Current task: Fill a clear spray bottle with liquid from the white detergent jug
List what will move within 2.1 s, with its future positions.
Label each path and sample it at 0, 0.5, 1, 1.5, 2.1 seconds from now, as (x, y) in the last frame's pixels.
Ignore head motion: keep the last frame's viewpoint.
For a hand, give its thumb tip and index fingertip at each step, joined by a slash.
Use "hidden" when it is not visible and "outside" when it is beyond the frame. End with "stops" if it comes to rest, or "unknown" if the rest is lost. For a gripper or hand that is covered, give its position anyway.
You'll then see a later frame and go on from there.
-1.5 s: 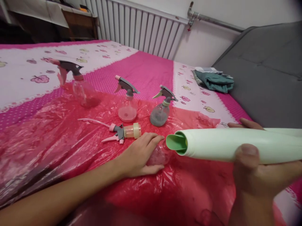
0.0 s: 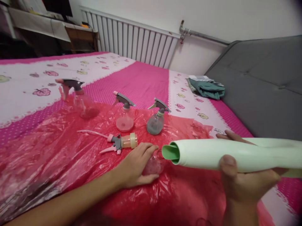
left hand: (156, 174)/(160, 149) (152, 171)/(157, 148) stops

